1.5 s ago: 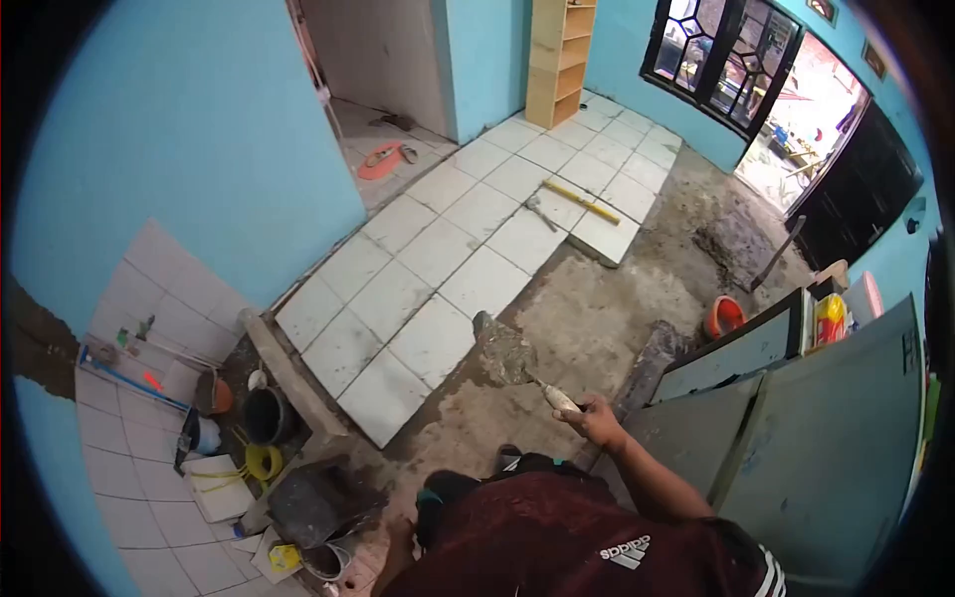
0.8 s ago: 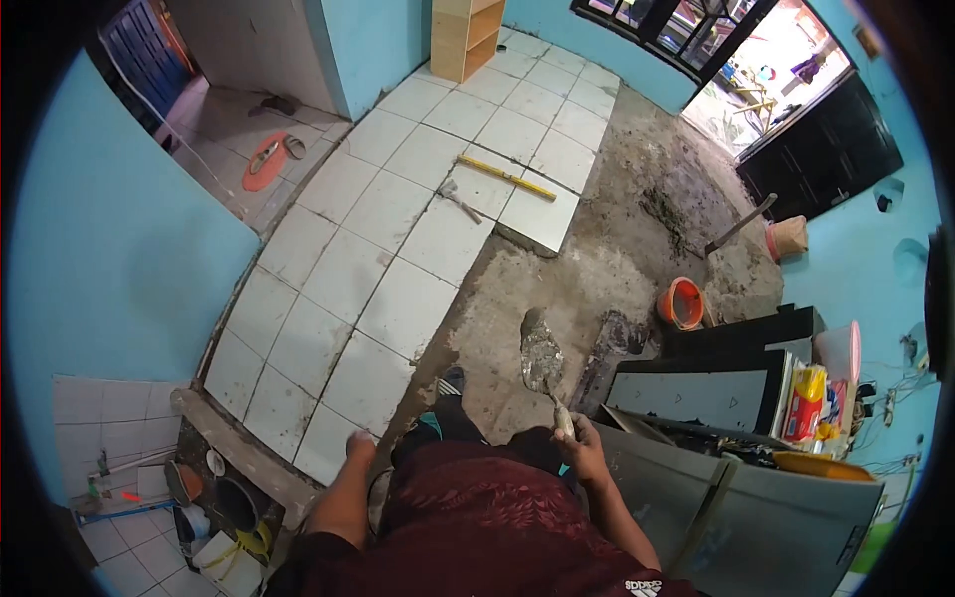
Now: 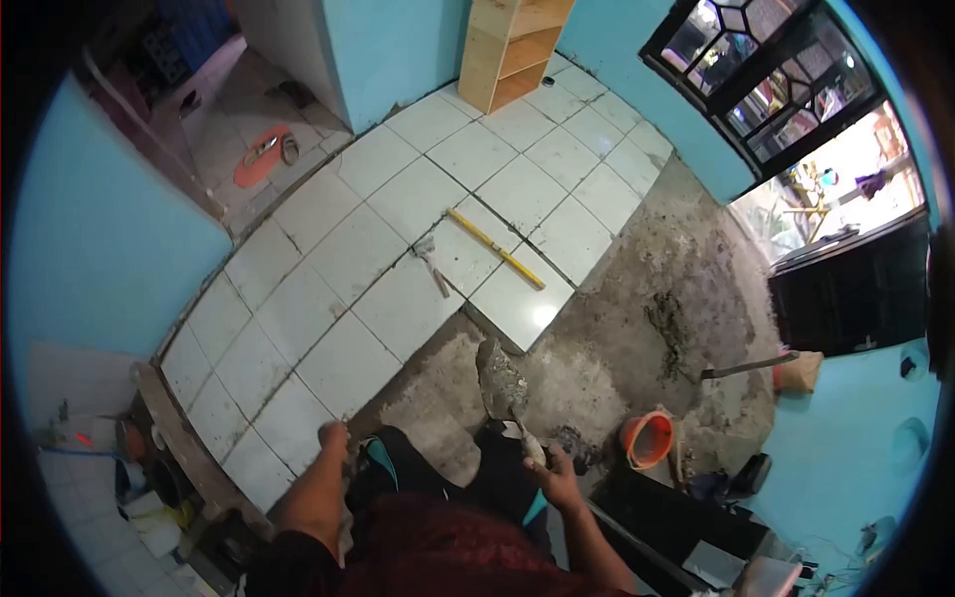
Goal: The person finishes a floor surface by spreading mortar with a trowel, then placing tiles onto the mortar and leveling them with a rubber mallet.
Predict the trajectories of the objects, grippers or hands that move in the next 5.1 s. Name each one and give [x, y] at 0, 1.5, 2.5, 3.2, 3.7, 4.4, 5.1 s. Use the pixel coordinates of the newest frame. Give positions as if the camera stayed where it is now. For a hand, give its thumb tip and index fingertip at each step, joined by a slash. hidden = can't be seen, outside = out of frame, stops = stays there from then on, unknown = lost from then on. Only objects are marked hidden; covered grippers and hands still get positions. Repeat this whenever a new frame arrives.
pointed trowel with pale handle: [506, 401] [533, 300] [530, 299] [530, 304] [544, 350] [489, 328] [487, 323]
left hand: [342, 421]/[347, 421] [495, 318]/[490, 319] [492, 314]/[494, 319] [491, 314]/[493, 318] [494, 314]/[495, 317] [498, 310]/[501, 316] [502, 309]/[502, 314]
right hand: [526, 460]/[531, 448] [537, 327]/[540, 323] [534, 326]/[538, 322] [536, 328]/[539, 325] [559, 365]/[560, 363] [504, 351]/[507, 346] [506, 343]/[506, 333]

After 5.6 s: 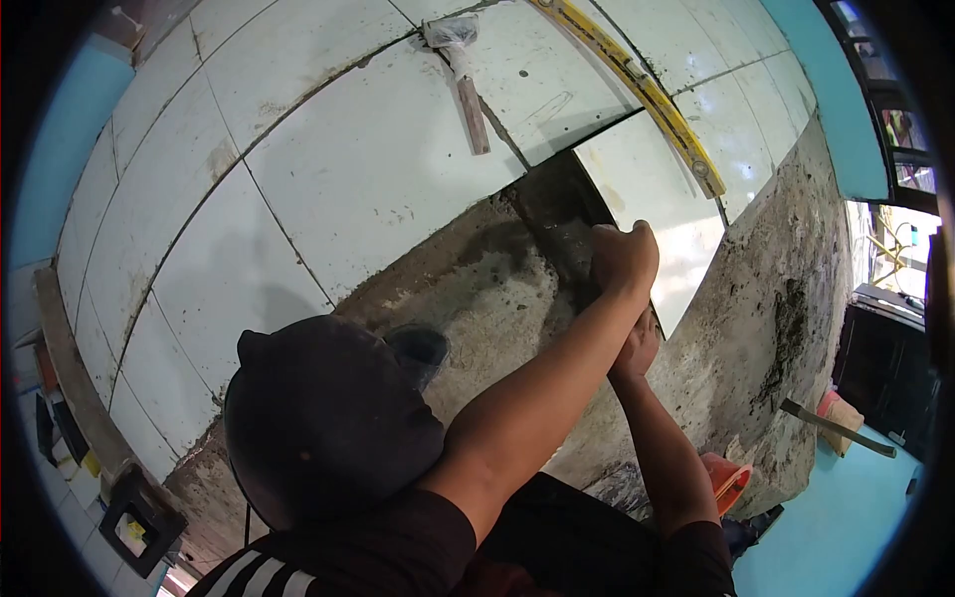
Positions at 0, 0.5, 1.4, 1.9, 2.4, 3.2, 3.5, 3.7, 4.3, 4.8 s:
pointed trowel with pale handle: [576, 249] [577, 248] [574, 248] [583, 246] [583, 249] [588, 253] [587, 251] [587, 252] [579, 247] [618, 336]
left hand: [634, 230]/[625, 247] [640, 229]/[619, 238] [639, 231]/[619, 238] [638, 229]/[619, 240] [640, 231]/[619, 238] [642, 231]/[617, 237] [642, 231]/[618, 235] [642, 230]/[617, 235] [641, 230]/[624, 238] [614, 227]/[600, 240]
right hand: [612, 318]/[621, 299] [601, 322]/[620, 297] [596, 319]/[619, 293] [593, 320]/[614, 294] [596, 314]/[619, 290] [594, 312]/[615, 291] [591, 314]/[612, 295] [590, 319]/[608, 296] [603, 322]/[617, 296] [628, 421]/[631, 399]

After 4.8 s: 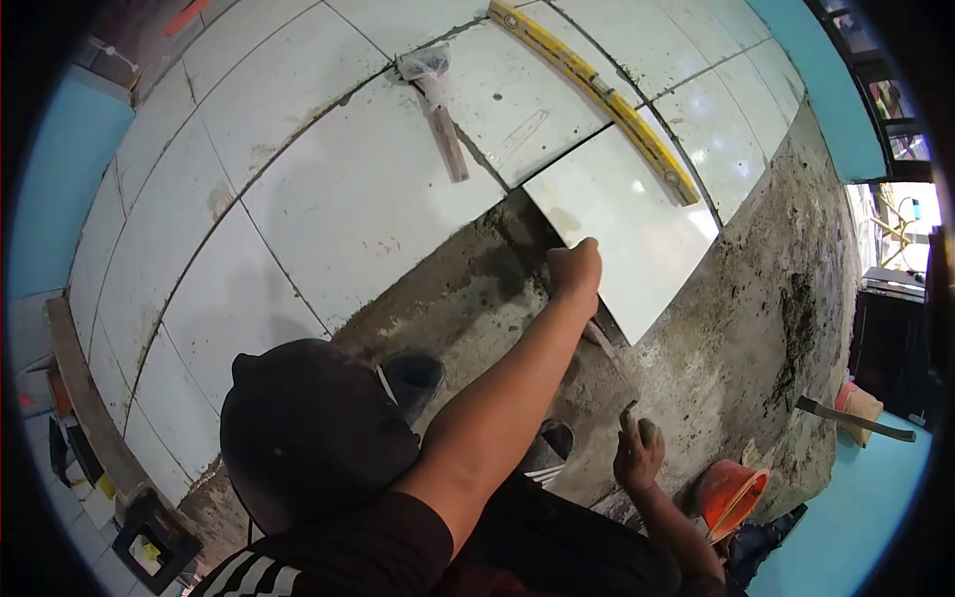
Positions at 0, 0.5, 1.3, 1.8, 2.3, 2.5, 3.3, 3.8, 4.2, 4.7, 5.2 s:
pointed trowel with pale handle: [607, 351] [687, 343] [690, 290] [683, 288] [710, 244] [726, 310] [737, 358] [732, 368] stops
plastic-wrapped rubber mallet: [437, 109] [437, 109] [437, 109] [437, 109] [437, 109] [437, 109] [437, 109] [437, 109] [437, 109] [438, 109] [641, 194]
left hand: [595, 241]/[585, 255] [597, 246]/[564, 243] [572, 243]/[543, 194] [565, 247]/[541, 195] [566, 250]/[541, 196] [563, 247]/[540, 194] [577, 256]/[548, 201] unknown
right hand: [626, 435]/[627, 413] [653, 401]/[673, 378] [658, 351]/[683, 328] [650, 349]/[676, 326] [695, 319]/[707, 296] [698, 359]/[711, 346] [726, 363]/[741, 371] [681, 266]/[683, 274] [691, 275]/[689, 279] [685, 319]/[692, 312] [673, 297]/[667, 284]

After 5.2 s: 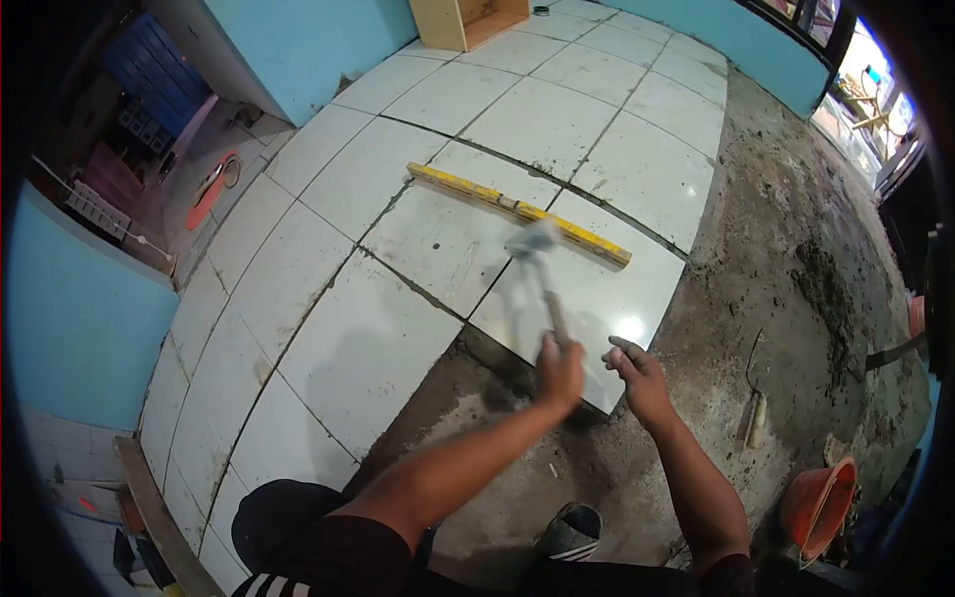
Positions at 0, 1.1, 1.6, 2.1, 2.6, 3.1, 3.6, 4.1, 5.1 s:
yellow spirit level: [519, 207] [553, 231] [546, 228] stops
plastic-wrapped rubber mallet: [545, 281] [725, 392] [713, 388] [707, 404] [711, 359] [690, 307] [693, 302] [693, 297] [670, 386]
left hand: [574, 342]/[564, 341] [591, 256]/[594, 243] [586, 254]/[587, 243] [535, 308]/[552, 284] [427, 392]/[444, 367] [487, 362]/[493, 320] [493, 368]/[491, 319] unknown
right hand: [614, 356]/[611, 345] [705, 421]/[701, 425] [698, 416]/[693, 419] [693, 429]/[688, 434] [703, 373]/[699, 380] [683, 313]/[678, 314] [684, 311]/[680, 313] [687, 310]/[684, 313] [668, 397]/[662, 402]

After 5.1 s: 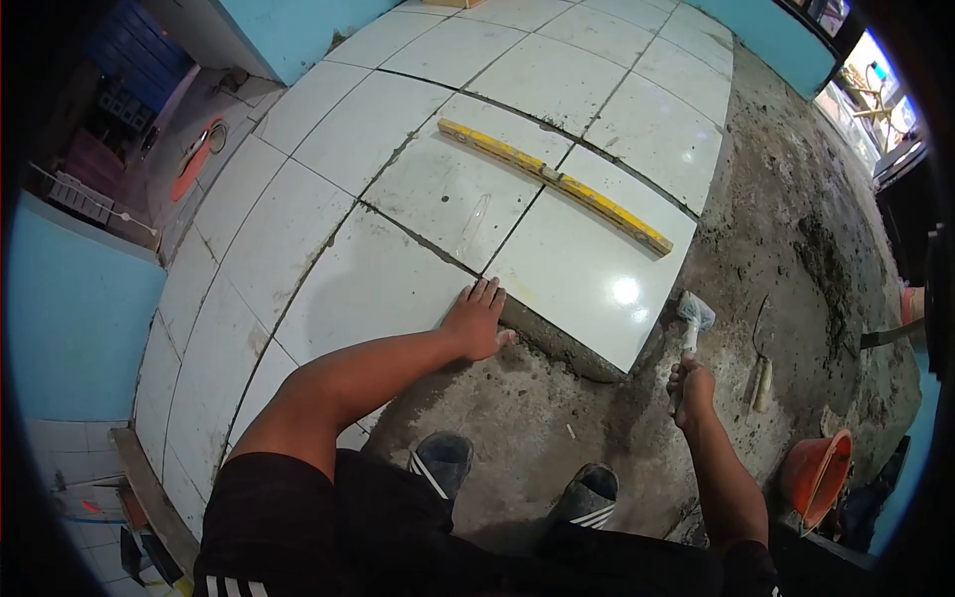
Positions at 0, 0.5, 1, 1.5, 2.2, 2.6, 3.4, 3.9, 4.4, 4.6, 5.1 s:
plastic-wrapped rubber mallet: [689, 345] [686, 361] [660, 380] [716, 370] [710, 331] stops
left hand: [510, 331]/[497, 288] [478, 299]/[472, 278] [502, 317]/[501, 292] [488, 286]/[489, 261] [485, 280]/[490, 249] [485, 281]/[498, 260] [484, 281]/[498, 260] [486, 280]/[500, 258] [483, 277]/[498, 259] [480, 276]/[498, 259] [451, 281]/[481, 258]
right hand: [687, 356]/[681, 361] [681, 382]/[677, 385] [654, 417]/[663, 403] [693, 404]/[708, 390] [626, 380]/[657, 346] [627, 377]/[656, 344] [635, 367]/[660, 331] [686, 242]/[693, 241] [690, 233]/[688, 236] [689, 232]/[687, 237] [709, 272]/[721, 269]

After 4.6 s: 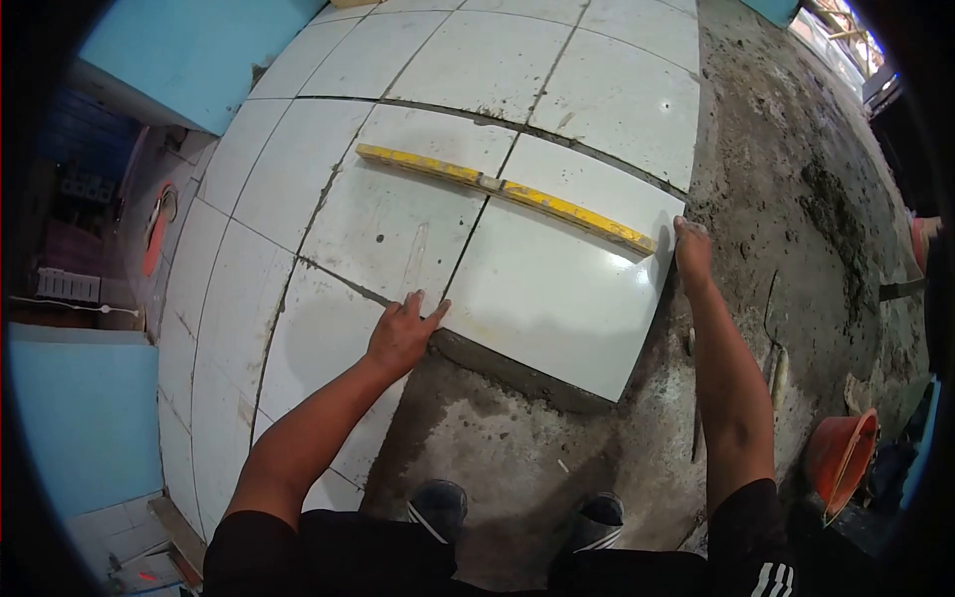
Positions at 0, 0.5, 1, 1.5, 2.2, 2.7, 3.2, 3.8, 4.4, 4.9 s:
pointed trowel with pale handle: [777, 337] [777, 337] [777, 337] [777, 337] [777, 334] [797, 337] [810, 263] [825, 227] [802, 232] [735, 269]
plastic-wrapped rubber mallet: [697, 391] [697, 391] [721, 411] [789, 392] [793, 437] stops
left hand: [430, 326]/[446, 302] [399, 339]/[426, 306] [399, 364]/[411, 350] [403, 393]/[415, 387] [422, 396]/[410, 398] [417, 412]/[410, 409] [299, 407]/[298, 401] [337, 421]/[332, 411] [346, 417]/[343, 408] [387, 435]/[387, 423]
right hand: [676, 219]/[675, 221] [705, 267]/[720, 256] [700, 411]/[721, 393] [753, 404]/[762, 398] [783, 395]/[795, 395] [787, 379]/[801, 376] [816, 294]/[822, 291] [829, 271]/[833, 254] [819, 292]/[818, 265] [749, 341]/[754, 308]

